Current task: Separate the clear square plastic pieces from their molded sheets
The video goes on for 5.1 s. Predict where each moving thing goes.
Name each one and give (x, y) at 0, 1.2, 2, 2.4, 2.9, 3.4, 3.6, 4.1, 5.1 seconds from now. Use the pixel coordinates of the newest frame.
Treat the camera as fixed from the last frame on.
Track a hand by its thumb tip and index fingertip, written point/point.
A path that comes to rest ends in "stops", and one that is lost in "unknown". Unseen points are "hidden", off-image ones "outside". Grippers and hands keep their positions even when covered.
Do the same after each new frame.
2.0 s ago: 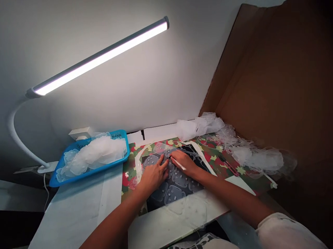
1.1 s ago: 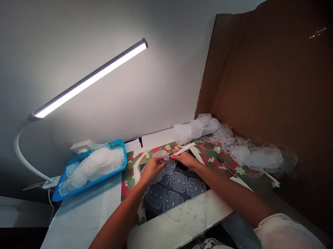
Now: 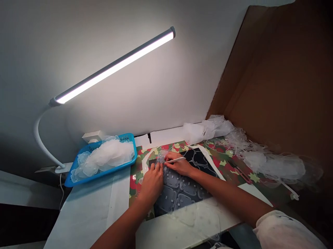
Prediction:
white pen-shaped cutting tool: (175, 160) (185, 164) (181, 146) (187, 143) (215, 158) (216, 158) (213, 158) (218, 161) (221, 182)
clear molded sheet of squares: (180, 192) (178, 194) (181, 189) (184, 190) (185, 190) (183, 186) (183, 187) (180, 187) (180, 180)
small stack of clear square pieces: hidden (149, 184) (153, 180) (154, 183) (145, 184) (88, 150) (91, 156) hidden hidden
left hand: (158, 174)/(162, 165) (166, 154)/(167, 162) (160, 165)/(162, 168) (159, 173)/(159, 169) (147, 164)/(150, 166) (92, 136)/(97, 142) (94, 142)/(102, 146) (113, 150)/(119, 147) (194, 201)/(200, 186)
right hand: (165, 163)/(167, 165) (172, 164)/(174, 167) (169, 152)/(175, 153) (177, 147)/(180, 150) (195, 156)/(197, 159) (197, 155)/(199, 159) (195, 155)/(198, 160) (199, 158)/(201, 162) (204, 184)/(208, 187)

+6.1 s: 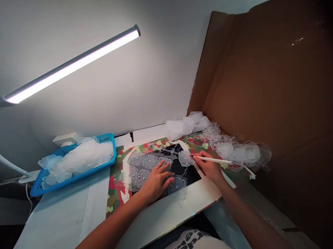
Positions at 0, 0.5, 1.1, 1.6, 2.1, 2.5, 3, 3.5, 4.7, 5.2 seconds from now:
white pen-shaped cutting tool: (212, 160) (199, 152) (200, 149) (193, 161) (182, 167) (182, 168) (186, 166) (194, 163) (168, 160) (165, 163)
clear molded sheet of squares: (155, 172) (157, 171) (159, 169) (154, 170) (159, 172) (159, 172) (159, 173) (162, 173) (159, 172) (156, 175)
small stack of clear square pieces: (186, 158) (176, 165) (151, 159) hidden hidden hidden hidden hidden hidden hidden
left hand: (174, 176)/(176, 174) (177, 165)/(177, 165) (148, 155)/(150, 156) (172, 193)/(177, 180) (163, 179)/(166, 170) (163, 181)/(166, 170) (161, 181)/(166, 172) (170, 156)/(168, 162) (150, 175)/(154, 167) (149, 178)/(154, 168)
right hand: (195, 155)/(197, 160) (184, 157)/(186, 160) (188, 151)/(190, 155) (177, 160)/(176, 163) (171, 168)/(172, 171) (170, 169)/(171, 172) (176, 160)/(174, 162) (177, 164)/(181, 168) (158, 164)/(160, 166) (157, 165)/(159, 167)

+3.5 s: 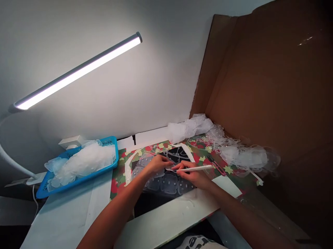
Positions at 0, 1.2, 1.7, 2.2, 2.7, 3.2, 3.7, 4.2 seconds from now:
white pen-shaped cutting tool: (197, 169) (170, 164) (167, 167) (189, 150) (181, 152) (172, 150) (160, 159) (155, 160)
clear molded sheet of squares: (164, 178) (161, 177) (157, 179) (164, 180) (167, 180) (165, 178) (159, 181) (157, 180)
left hand: (172, 160)/(170, 167) (151, 179)/(155, 171) (150, 182)/(156, 173) (148, 183)/(154, 174) (161, 162)/(158, 166) (156, 183)/(160, 190) (135, 170)/(138, 164) (135, 181)/(143, 166)
right hand: (179, 169)/(183, 173) (159, 168)/(161, 170) (158, 169)/(160, 172) (175, 150)/(177, 154) (164, 160)/(168, 162) (163, 155)/(168, 157) (151, 163)/(154, 165) (145, 164)/(147, 166)

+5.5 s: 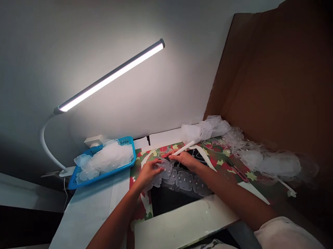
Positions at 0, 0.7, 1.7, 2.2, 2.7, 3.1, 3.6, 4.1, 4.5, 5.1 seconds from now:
white pen-shaped cutting tool: (183, 148) (199, 149) (220, 169) (224, 191) (247, 176) (241, 211) (239, 212) (240, 213) (242, 214) (247, 213)
clear molded sheet of squares: (181, 179) (186, 180) (181, 170) stops
small stack of clear square pieces: (159, 174) (160, 186) (175, 192) (177, 184) (191, 191) (188, 200) (186, 203) (186, 203) (183, 204) (180, 202)
small dark thread snips: (237, 171) (237, 171) (237, 171) (237, 171) (232, 163) (206, 181) stops
left hand: (166, 169)/(165, 164) (160, 175)/(160, 171) (182, 174)/(182, 173) (180, 169)/(178, 170) (196, 175)/(194, 178) (198, 182)/(195, 185) (197, 185)/(196, 187) (199, 186)/(198, 188) (198, 189)/(198, 190) (196, 188)/(194, 189)
right hand: (168, 158)/(172, 159) (179, 148)/(177, 152) (196, 161)/(189, 160) (212, 174)/(210, 171) (231, 165)/(224, 157) (208, 186)/(198, 175) (206, 190)/(197, 178) (207, 191)/(198, 179) (208, 191)/(198, 181) (209, 189)/(199, 178)

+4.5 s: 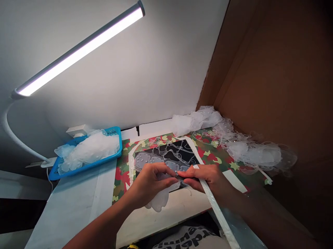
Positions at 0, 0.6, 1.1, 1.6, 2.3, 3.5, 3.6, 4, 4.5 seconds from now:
white pen-shaped cutting tool: (214, 204) (220, 204) (233, 195) (201, 200) (210, 201) (204, 200) stops
small stack of clear square pieces: (161, 195) (158, 193) (159, 188) (159, 191) (157, 191) (157, 191) (157, 191) (157, 192) (156, 194)
small dark thread snips: (185, 178) (184, 175) (200, 166) (180, 170) (179, 172) (179, 174) (179, 173) (179, 175) (179, 177)
left hand: (177, 180)/(177, 181) (176, 179)/(174, 180) (174, 174)/(170, 176) (172, 176)/(168, 178) (172, 176)/(169, 178) (173, 178)/(171, 179) (172, 179)/(170, 180) stops
right hand: (186, 183)/(178, 173) (187, 180)/(179, 170) (189, 169)/(195, 178) (175, 173)/(177, 175) (183, 179)/(173, 169) (180, 177)/(174, 174) (181, 176)/(175, 173) (180, 178)/(175, 174) (179, 179)/(175, 175)

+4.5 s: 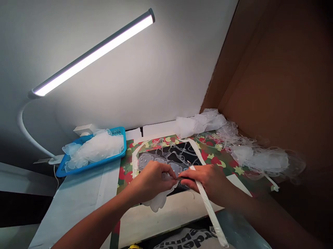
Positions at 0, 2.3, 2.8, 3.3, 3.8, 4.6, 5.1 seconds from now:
white pen-shaped cutting tool: (209, 205) (185, 161) (190, 138) (222, 160) (204, 179) (208, 183) (219, 180)
small stack of clear square pieces: (160, 195) (82, 143) hidden hidden hidden hidden hidden
small dark thread snips: (184, 178) (222, 160) stops
left hand: (175, 183)/(175, 183) (90, 124)/(84, 135) (156, 160)/(157, 149) (179, 190)/(182, 176) (177, 190)/(181, 177) (176, 191)/(182, 178) (183, 156)/(184, 160)
right hand: (183, 181)/(179, 177) (181, 153)/(180, 147) (189, 132)/(188, 133) (199, 151)/(191, 152) (187, 177)/(191, 180) (195, 167)/(193, 168) (197, 171)/(200, 177)

